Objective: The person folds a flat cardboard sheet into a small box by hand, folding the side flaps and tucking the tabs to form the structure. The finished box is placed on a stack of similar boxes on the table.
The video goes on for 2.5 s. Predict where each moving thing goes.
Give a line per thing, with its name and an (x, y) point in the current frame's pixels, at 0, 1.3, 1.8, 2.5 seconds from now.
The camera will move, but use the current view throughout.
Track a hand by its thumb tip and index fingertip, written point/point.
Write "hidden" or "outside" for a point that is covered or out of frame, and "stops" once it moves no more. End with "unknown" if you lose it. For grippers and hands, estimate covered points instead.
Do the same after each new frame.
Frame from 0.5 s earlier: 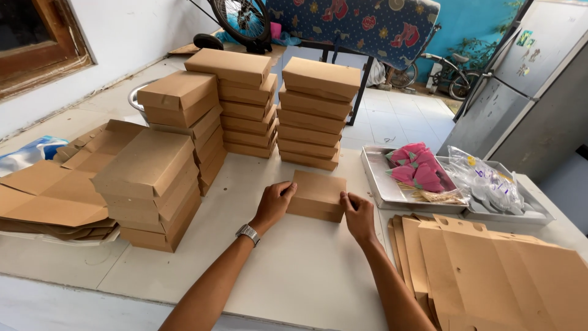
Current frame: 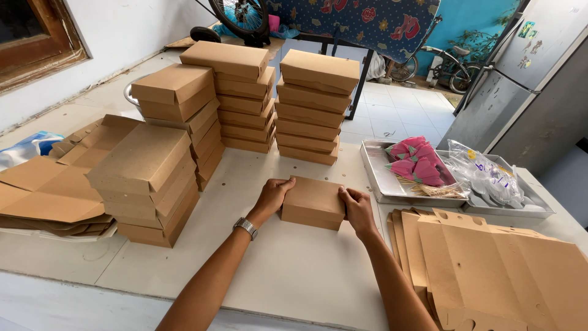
small brown cardboard box: (314, 202) (317, 211) (302, 196) (318, 185)
left hand: (292, 181)/(294, 189) (301, 189)/(300, 203) (285, 177)/(285, 192) (310, 207)/(288, 164)
right hand: (340, 187)/(340, 202) (334, 187)/(335, 207) (323, 196)/(325, 215) (348, 184)/(340, 196)

